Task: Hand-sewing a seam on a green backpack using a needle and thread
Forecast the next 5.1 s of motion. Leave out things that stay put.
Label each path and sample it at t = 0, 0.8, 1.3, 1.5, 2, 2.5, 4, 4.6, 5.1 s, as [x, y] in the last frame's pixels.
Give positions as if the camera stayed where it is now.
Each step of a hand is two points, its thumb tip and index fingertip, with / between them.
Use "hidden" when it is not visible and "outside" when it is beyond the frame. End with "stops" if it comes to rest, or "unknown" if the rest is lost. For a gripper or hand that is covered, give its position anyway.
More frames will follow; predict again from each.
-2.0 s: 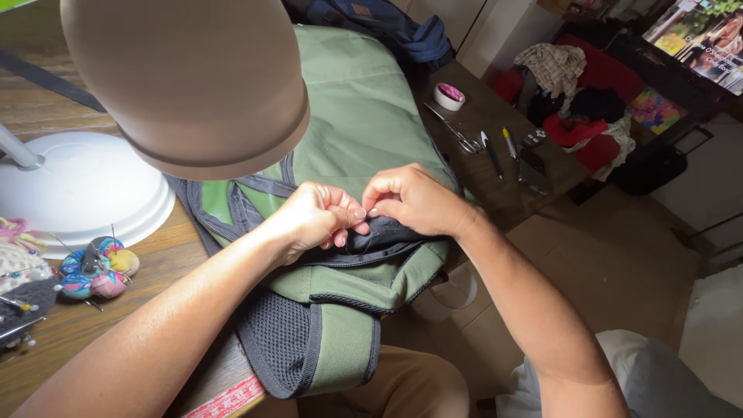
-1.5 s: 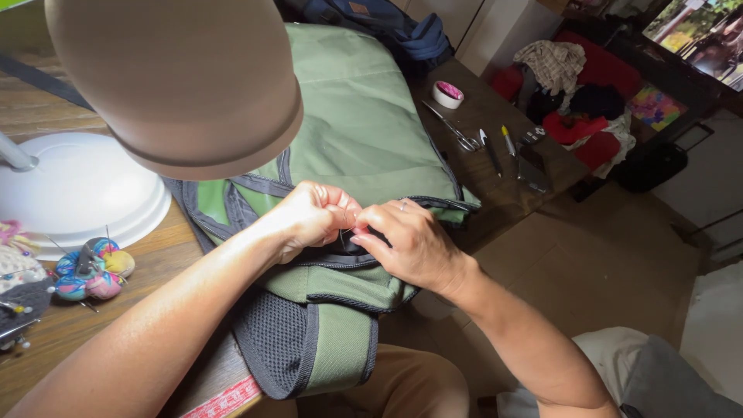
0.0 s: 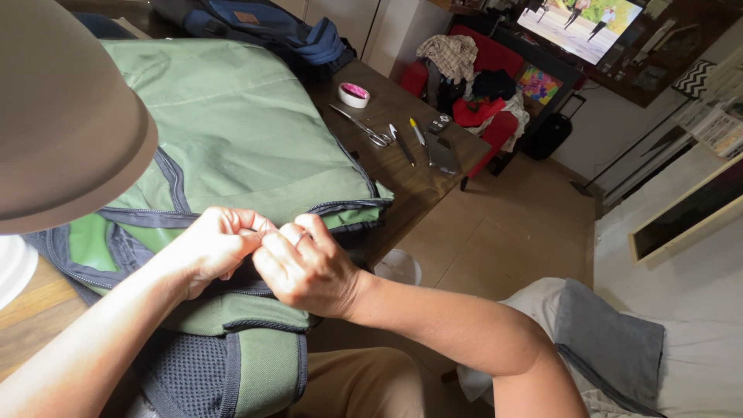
sewing needle with thread: [265, 237] [288, 230] [271, 237] [274, 241] [283, 250] [277, 245] [259, 243] [261, 241] [409, 177]
right hand: [259, 248]/[268, 254] [297, 233]/[305, 237] [264, 246]/[271, 246] [263, 237]/[264, 238] [283, 251]/[290, 245] [280, 246]/[283, 244] [260, 244]/[264, 242] [265, 245]/[273, 244] [412, 175]/[415, 182]

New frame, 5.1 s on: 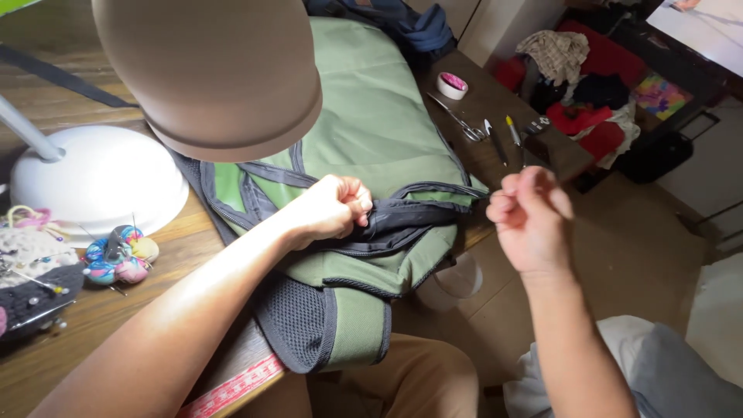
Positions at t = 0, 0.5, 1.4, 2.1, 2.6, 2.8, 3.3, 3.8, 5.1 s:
sewing needle with thread: [522, 174] [598, 184] hidden [377, 223] [378, 217] [376, 216] [411, 197] [533, 132] [598, 157]
left hand: [367, 204]/[370, 215] [363, 207]/[364, 213] [379, 222]/[374, 221] [375, 214]/[374, 220] [373, 214]/[374, 217] [374, 213]/[372, 219] [371, 216]/[368, 223] [372, 215]/[369, 218] [371, 225]/[367, 227]
right hand: [527, 173]/[528, 180] [598, 178]/[597, 188] [305, 350]/[295, 339] [380, 230]/[380, 227] [381, 219]/[383, 207] [381, 223]/[381, 208] [418, 193]/[409, 199] [535, 126]/[538, 134] [603, 148]/[602, 158]

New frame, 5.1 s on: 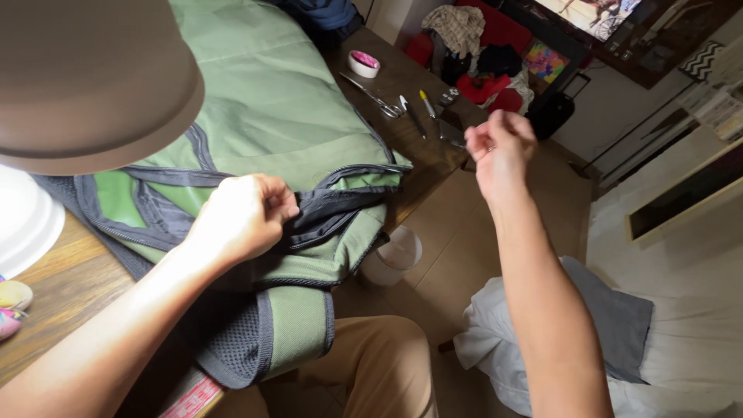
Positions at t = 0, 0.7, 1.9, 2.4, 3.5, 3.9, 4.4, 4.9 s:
sewing needle with thread: [493, 117] hidden [352, 183] [342, 194] [331, 199] stops
left hand: [291, 214]/[287, 217] [283, 220]/[274, 169] [332, 214]/[330, 205] [328, 195]/[336, 196] [331, 199]/[339, 195] [327, 196]/[335, 197] stops
right hand: [496, 109]/[497, 118] [351, 180]/[359, 177] [356, 185]/[369, 187] [345, 194]/[345, 195] [336, 201]/[336, 203] stops

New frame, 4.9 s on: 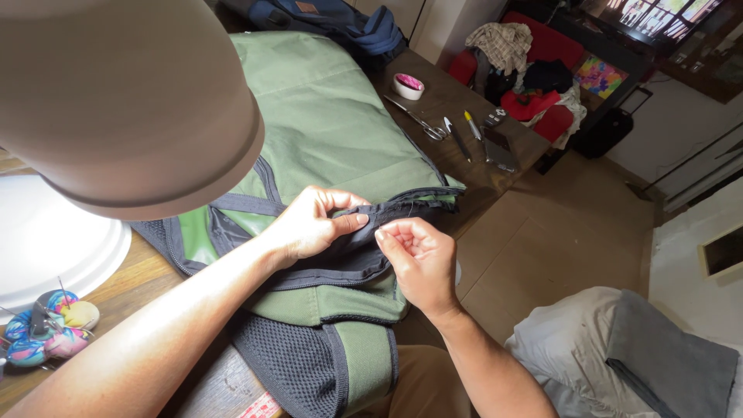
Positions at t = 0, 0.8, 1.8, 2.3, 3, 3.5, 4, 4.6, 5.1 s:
sewing needle with thread: [378, 225] [374, 219] [369, 214] [380, 154] [387, 142] [547, 56] [377, 213] [379, 216] [392, 216]
left hand: [368, 225]/[376, 222] [370, 222]/[378, 220] [369, 235]/[381, 224] [369, 227]/[369, 206] [370, 226]/[366, 214] [364, 227]/[373, 209] [362, 224]/[368, 212] [364, 243]/[366, 227] [383, 234]/[374, 233]
right hand: [380, 231]/[381, 229] [376, 220]/[380, 223] [361, 222]/[374, 210] [378, 152]/[385, 162] [384, 143]/[386, 150] [555, 47]/[547, 48] [383, 204]/[377, 210] [385, 211]/[382, 214] [399, 206]/[398, 209]

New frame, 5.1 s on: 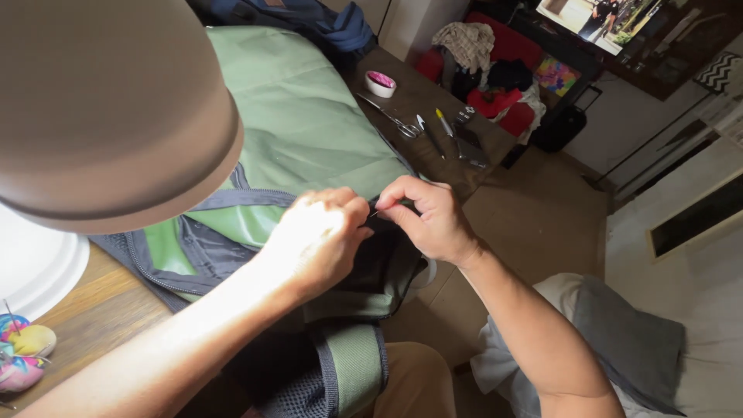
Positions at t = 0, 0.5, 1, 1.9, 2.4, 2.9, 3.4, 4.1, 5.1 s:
sewing needle with thread: [374, 214] [362, 220] [359, 219] [354, 224] [358, 228] [358, 232] [349, 231] hidden [358, 231]
left hand: [366, 232]/[356, 232] [355, 238]/[350, 233] [355, 242]/[350, 234] [352, 241]/[349, 235] [352, 238]/[349, 234] [351, 237]/[348, 233] [352, 231]/[343, 229] [354, 230]/[345, 225] [342, 218]/[343, 200]
right hand: [380, 204]/[380, 207] [362, 211]/[363, 213] [360, 209]/[365, 215] [350, 222]/[357, 227] [361, 234]/[362, 211] [357, 249]/[364, 224] [349, 242]/[347, 241] [517, 396]/[503, 401] [355, 237]/[359, 238]

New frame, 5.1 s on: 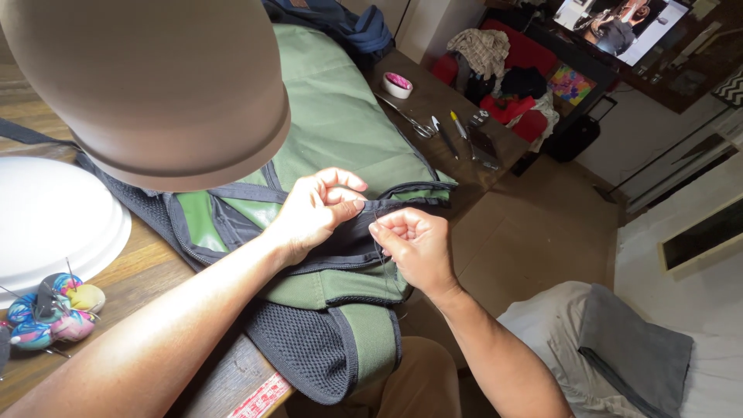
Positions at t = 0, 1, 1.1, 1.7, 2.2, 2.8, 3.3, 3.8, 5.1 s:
sewing needle with thread: [376, 219] [375, 224] [375, 221] [374, 219] [373, 217] [370, 205] [370, 204] [399, 151] [374, 212]
right hand: [373, 225]/[376, 226] [371, 227]/[374, 229] [371, 226]/[374, 228] [371, 223]/[374, 223] [369, 220]/[373, 221] [361, 217]/[378, 207] [364, 214]/[372, 204] [401, 139]/[399, 148] [374, 201]/[378, 206]

